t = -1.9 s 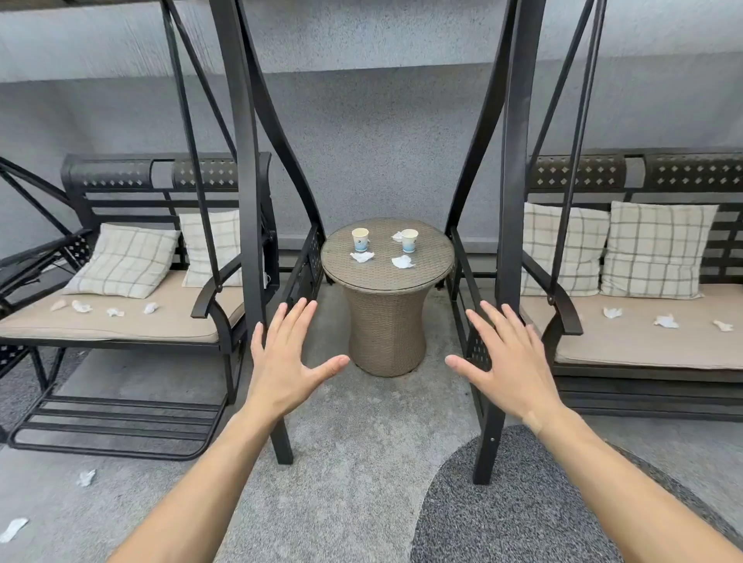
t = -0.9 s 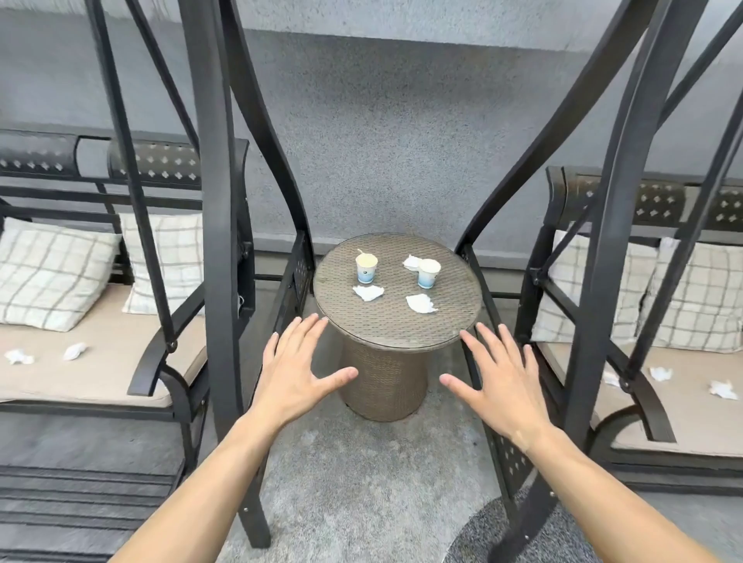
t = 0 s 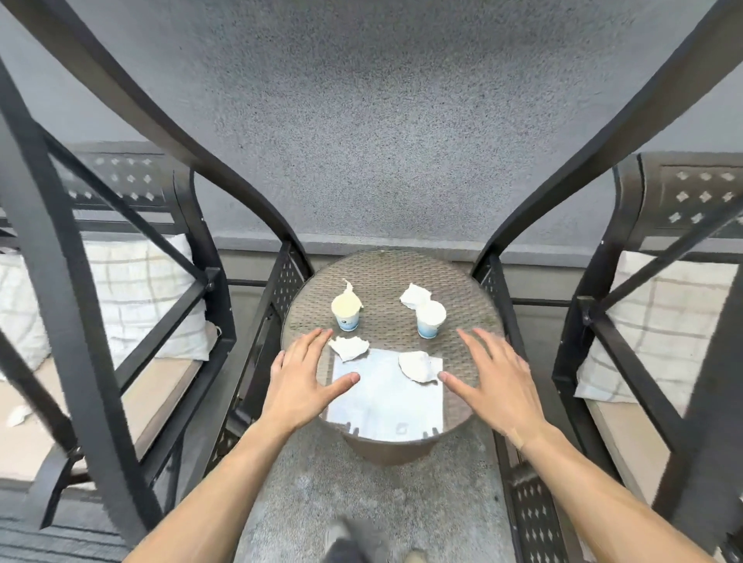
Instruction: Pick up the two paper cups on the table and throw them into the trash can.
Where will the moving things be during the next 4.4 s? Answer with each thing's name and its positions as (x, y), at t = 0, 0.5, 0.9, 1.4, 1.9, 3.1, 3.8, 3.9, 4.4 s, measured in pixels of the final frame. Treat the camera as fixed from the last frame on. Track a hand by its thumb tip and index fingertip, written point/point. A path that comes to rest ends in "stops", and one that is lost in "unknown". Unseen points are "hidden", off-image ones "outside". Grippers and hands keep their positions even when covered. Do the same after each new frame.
blue paper cup with tan interior: (346, 311) (346, 311) (346, 311) (350, 312) (346, 309) outside hidden hidden hidden
blue paper cup with white interior: (430, 318) (430, 318) (430, 318) (430, 319) (424, 312) outside outside outside hidden
left hand: (354, 371)/(329, 325) (341, 317)/(324, 289) (349, 312)/(339, 283) (357, 314)/(344, 288) (353, 311)/(339, 287) outside unknown
right hand: (442, 369)/(461, 326) (411, 315)/(431, 290) (413, 318)/(432, 291) (421, 327)/(434, 297) (415, 315)/(423, 291) outside unknown

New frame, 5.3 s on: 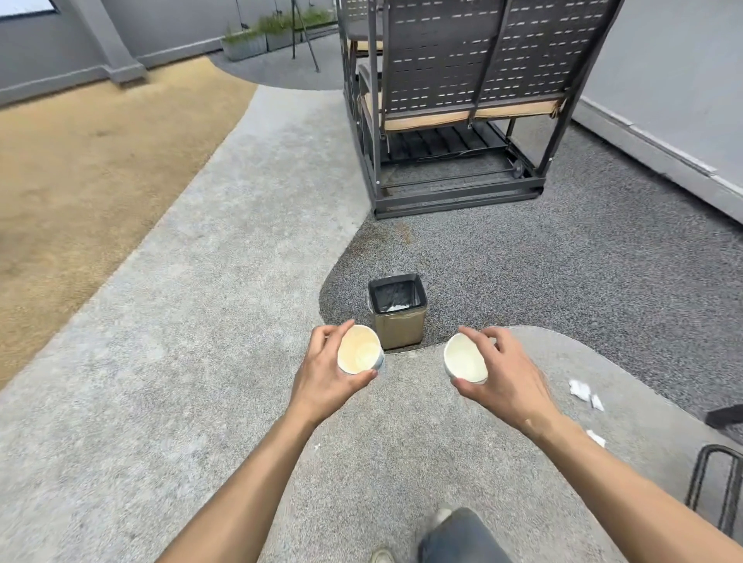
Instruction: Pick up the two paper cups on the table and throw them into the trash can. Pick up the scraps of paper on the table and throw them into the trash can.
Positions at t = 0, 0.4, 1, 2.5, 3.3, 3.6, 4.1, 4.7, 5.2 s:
blue paper cup with tan interior: (360, 351) (377, 278) (378, 232) (386, 307) (390, 307) (390, 307) (390, 307) hidden hidden
blue paper cup with white interior: (466, 359) (454, 278) (439, 225) (411, 301) (411, 306) (411, 306) (411, 306) hidden hidden
left hand: (378, 373)/(353, 319) (395, 282)/(377, 243) (393, 224)/(376, 198) (390, 296)/(379, 283) (398, 256)/(387, 246) (413, 186)/(402, 180) (444, 138)/(450, 119) (569, 217)/(620, 203) outside
right hand: (453, 382)/(462, 328) (448, 285)/(455, 247) (434, 222)/(438, 196) (407, 293)/(410, 279) (410, 253)/(415, 239) (427, 183)/(436, 175) (468, 143)/(493, 132) (588, 257)/(662, 270) outside

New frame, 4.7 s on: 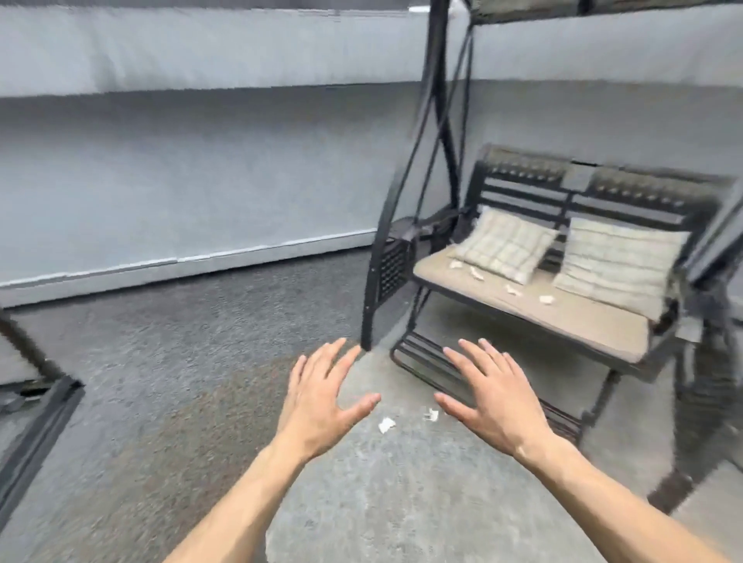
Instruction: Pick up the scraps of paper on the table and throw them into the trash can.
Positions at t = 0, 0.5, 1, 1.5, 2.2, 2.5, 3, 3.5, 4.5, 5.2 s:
left hand: (390, 394)/(372, 345) outside outside outside outside outside outside outside outside outside
right hand: (452, 395)/(461, 348) outside outside outside outside outside outside outside outside outside

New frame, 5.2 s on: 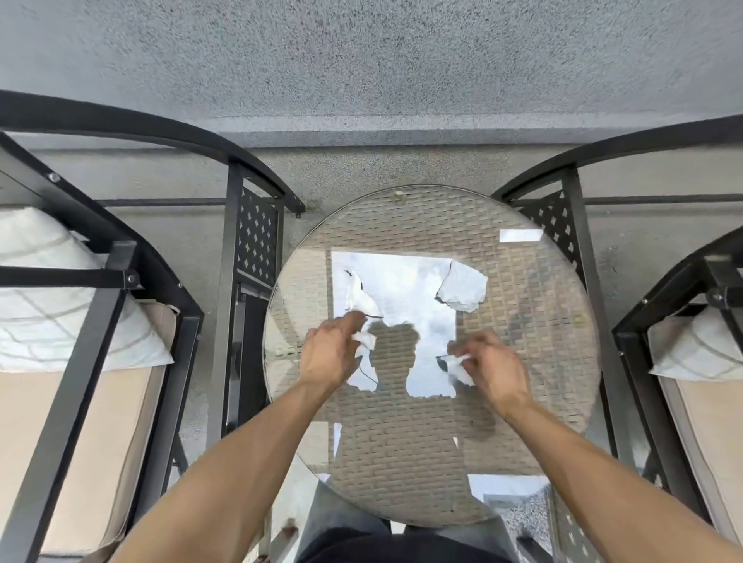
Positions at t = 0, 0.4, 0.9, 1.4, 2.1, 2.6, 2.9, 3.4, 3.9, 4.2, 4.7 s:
small crumpled white paper scrap: (365, 340) (362, 318) (366, 316) (339, 322) outside outside outside outside hidden hidden hidden
wide white paper scrap: (457, 368) (461, 325) (451, 335) (433, 337) (338, 519) outside outside outside hidden hidden hidden
pointed white paper scrap: (360, 296) (362, 300) (366, 316) (339, 321) outside outside outside outside hidden hidden hidden
squarish white paper scrap: (462, 286) (457, 283) (452, 323) (428, 324) (321, 483) outside outside outside hidden hidden hidden
left hand: (352, 337)/(360, 309) (351, 306)/(350, 274) (349, 311)/(356, 299) (333, 323)/(333, 309) outside outside outside unknown
right hand: (466, 359)/(456, 353) (459, 316)/(455, 314) (460, 332)/(453, 307) (433, 327)/(432, 317) (339, 515)/(328, 489) outside outside outside unknown

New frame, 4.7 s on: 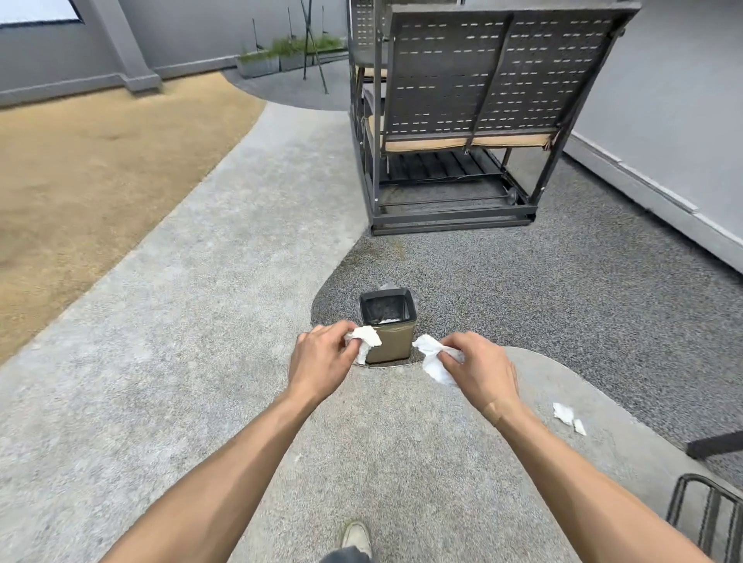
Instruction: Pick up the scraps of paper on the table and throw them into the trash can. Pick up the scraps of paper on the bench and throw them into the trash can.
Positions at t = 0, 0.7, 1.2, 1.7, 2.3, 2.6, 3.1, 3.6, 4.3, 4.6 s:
small crumpled white paper scrap: (366, 339) (375, 236) (385, 210) (376, 241) (376, 311) (378, 316) stops
wide white paper scrap: (435, 359) (419, 240) (421, 213) (409, 239) (400, 303) (394, 309) (385, 312) stops
pointed white paper scrap: (366, 339) (376, 231) (387, 202) (377, 233) (377, 303) (379, 309) hidden hidden hidden hidden
squarish white paper scrap: (430, 347) (416, 233) (417, 206) (408, 232) (399, 297) (396, 303) hidden hidden hidden hidden
left hand: (359, 335)/(358, 330) (373, 226)/(372, 224) (384, 197)/(381, 199) (374, 229)/(372, 229) (374, 300)/(371, 300) (377, 307)/(371, 307) (377, 282)/(373, 281) (380, 199)/(374, 193) (340, 158)/(314, 145) (269, 199)/(226, 189)
right hand: (441, 351)/(440, 346) (422, 232)/(424, 231) (421, 207)/(422, 205) (412, 232)/(413, 232) (403, 297)/(404, 296) (399, 305)/(400, 302) (399, 278)/(400, 272) (402, 185)/(405, 179) (365, 146)/(357, 137) (292, 178)/(275, 168)

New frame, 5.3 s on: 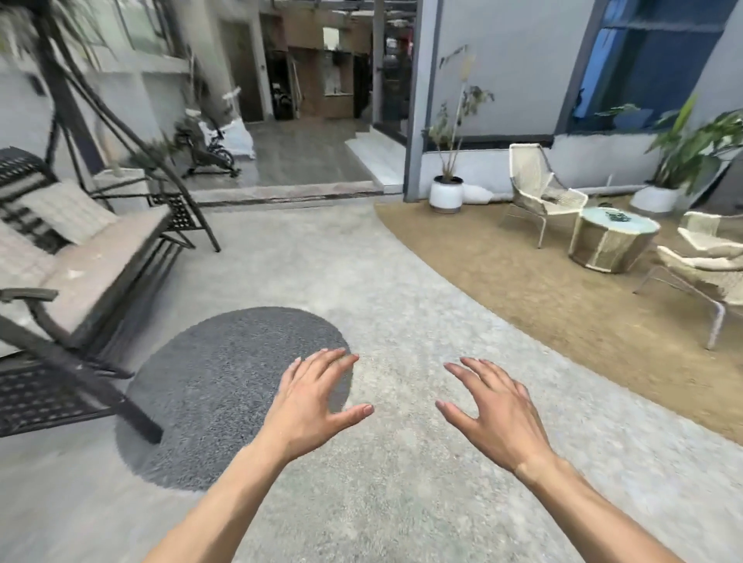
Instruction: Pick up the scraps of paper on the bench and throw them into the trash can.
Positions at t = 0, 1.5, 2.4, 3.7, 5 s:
left hand: (366, 404)/(352, 350) (277, 248)/(258, 234) (235, 202)/(219, 196) (118, 193)/(96, 193) (24, 238)/(1, 250)
right hand: (435, 399)/(441, 360) (304, 238)/(302, 220) (256, 193)/(252, 184) (137, 186)/(128, 180) (50, 219)/(39, 218)

